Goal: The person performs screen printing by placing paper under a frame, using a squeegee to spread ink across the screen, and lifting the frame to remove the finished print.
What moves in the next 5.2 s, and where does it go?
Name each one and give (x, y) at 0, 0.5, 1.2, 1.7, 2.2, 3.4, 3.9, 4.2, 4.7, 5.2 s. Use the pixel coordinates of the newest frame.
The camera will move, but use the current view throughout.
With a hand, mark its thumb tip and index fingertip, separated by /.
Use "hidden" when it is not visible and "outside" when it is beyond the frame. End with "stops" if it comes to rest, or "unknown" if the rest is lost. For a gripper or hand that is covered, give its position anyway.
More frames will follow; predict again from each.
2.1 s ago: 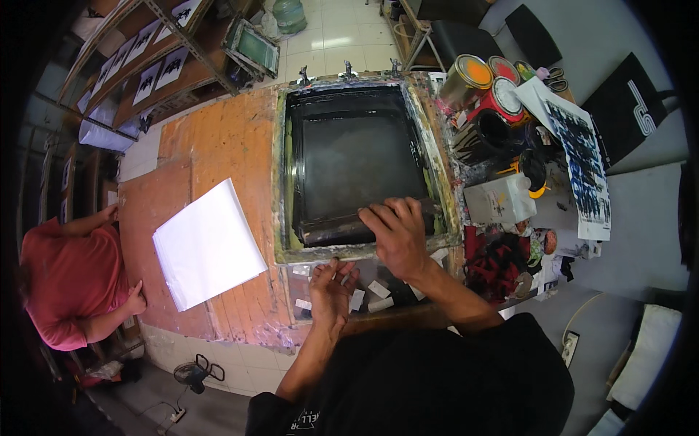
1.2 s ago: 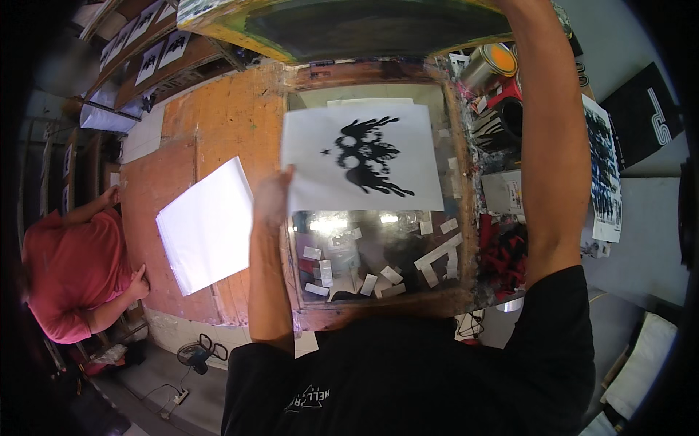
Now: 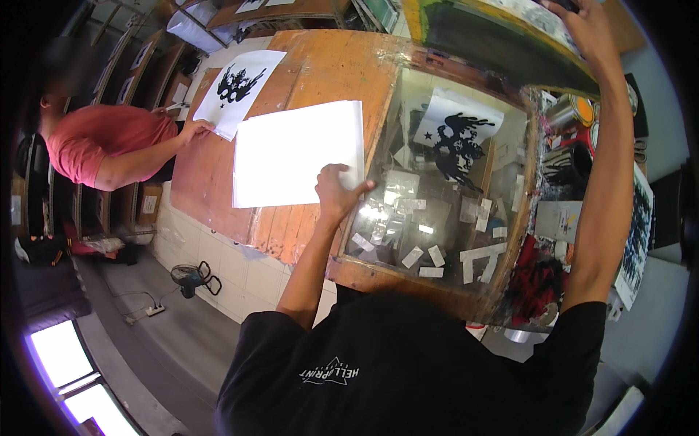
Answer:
ink-stained screen printing frame: (502, 38) (518, 55) (513, 55) (514, 55) (512, 55) hidden hidden hidden (509, 40) (459, 141)
wooden squeegee: (562, 5) hidden hidden hidden hidden hidden hidden hidden hidden (470, 132)
white paper sheet: (297, 153) (299, 154) (305, 152) (306, 152) (305, 148) (470, 146) (470, 149) (469, 149) (477, 149) hidden
left hand: (364, 180)/(348, 176) (352, 177)/(339, 171) (359, 173)/(346, 168) (365, 178)/(352, 168) (357, 161)/(354, 158) (468, 203)/(464, 178) (471, 202)/(463, 174) (471, 203)/(464, 176) (475, 200)/(471, 175) (414, 211)/(416, 214)

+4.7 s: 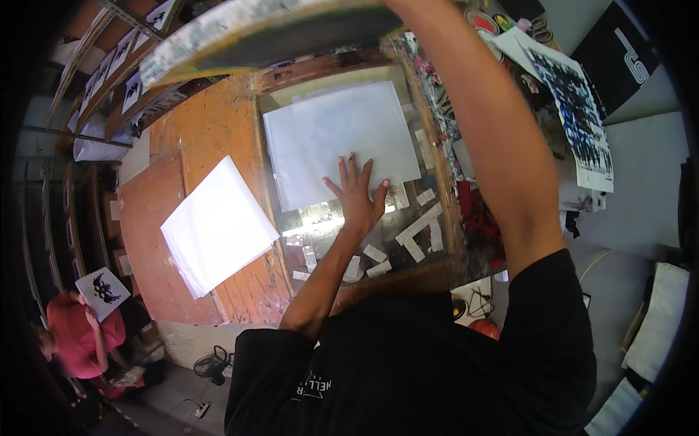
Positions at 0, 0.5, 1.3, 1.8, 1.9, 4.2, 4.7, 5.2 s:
ink-stained screen printing frame: (278, 35) (333, 138) (332, 141) (334, 140) (333, 139) hidden (282, 41) (285, 52)
wooden squeegee: hidden (331, 129) (349, 208) (348, 191) (348, 192) hidden outside hidden
white paper sheet: (341, 144) hidden hidden hidden hidden (261, 166) (148, 244) (116, 265)
left hand: (379, 183)/(361, 162) (327, 228)/(334, 227) (334, 228)/(335, 226) (328, 225)/(333, 218) (328, 226)/(334, 219) (240, 189)/(247, 192) (201, 241)/(197, 243) (272, 233)/(267, 235)
right hand: outside (338, 133)/(322, 120) (364, 217)/(341, 196) (354, 196)/(330, 173) (354, 194)/(329, 171) unknown

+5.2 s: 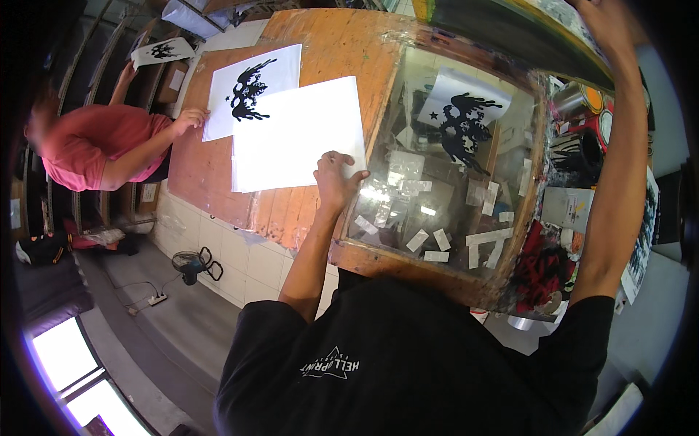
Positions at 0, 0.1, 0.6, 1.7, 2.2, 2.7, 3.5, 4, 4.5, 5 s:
ink-stained screen printing frame: (513, 33) (514, 37) (513, 31) hidden hidden (499, 14) (466, 121) stops
wooden squeegee: hidden hidden hidden hidden hidden hidden (472, 123) (474, 89) (457, 175) (453, 173)
white paper sheet: (297, 136) (297, 136) (299, 135) (479, 121) (480, 130) (474, 130) hidden hidden hidden hidden
left hand: (358, 166)/(350, 165) (355, 166)/(349, 165) (347, 163)/(343, 165) (495, 166)/(497, 140) (480, 182)/(476, 154) (478, 184)/(475, 155) (419, 191)/(425, 195) (425, 200)/(421, 201) (420, 194)/(425, 190) (418, 192)/(419, 189)

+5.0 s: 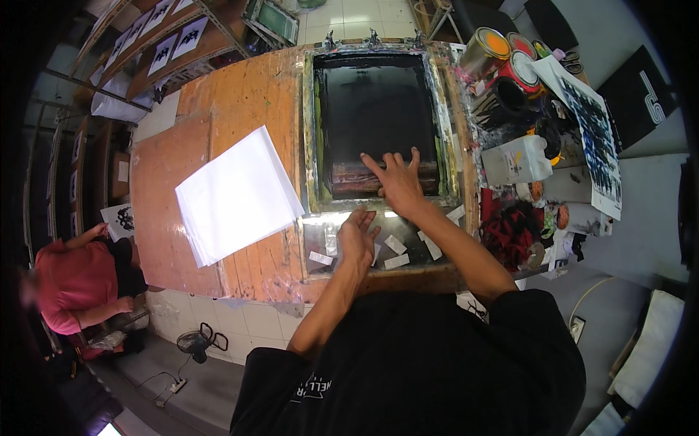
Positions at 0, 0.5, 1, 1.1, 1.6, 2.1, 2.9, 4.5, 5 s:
ink-stained screen printing frame: (377, 129) (378, 126) (378, 128) (378, 126) (387, 85) (372, 12) (371, 2) hidden (353, 19)
wooden squeegee: (383, 179) (379, 107) (375, 86) (379, 122) (389, 70) outside outside hidden hidden
white paper sheet: hidden hidden hidden hidden (389, 159) (385, 127) (203, 159) (151, 180) (151, 180)
white paper sheet: (237, 196) (237, 196) (237, 196) (237, 196) (237, 196) (237, 196) (237, 196) (377, 127) (378, 136)
left hand: (358, 210)/(361, 205) (359, 214)/(363, 213) (360, 218)/(359, 218) (359, 218)/(359, 217) (333, 148)/(344, 146) (334, 139)/(336, 143) (180, 200)/(170, 206) (410, 173)/(397, 150) (413, 180)/(400, 157)
right hand: (385, 185)/(366, 156) (378, 118)/(362, 89) (377, 94)/(360, 69) (386, 131)/(369, 107) (419, 75)/(401, 39) outside outside unknown

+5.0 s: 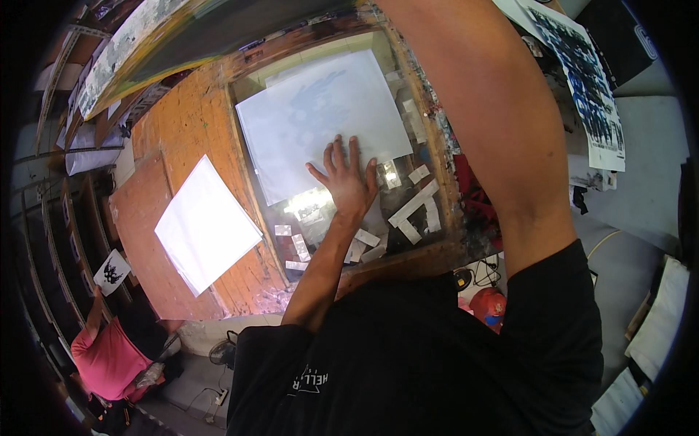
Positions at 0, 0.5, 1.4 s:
ink-stained screen printing frame: (208, 35) (206, 37) (296, 100)
left hand: (373, 162)/(354, 140) (374, 160)/(351, 137) (303, 224)/(290, 192)
right hand: outside outside (317, 140)/(278, 117)

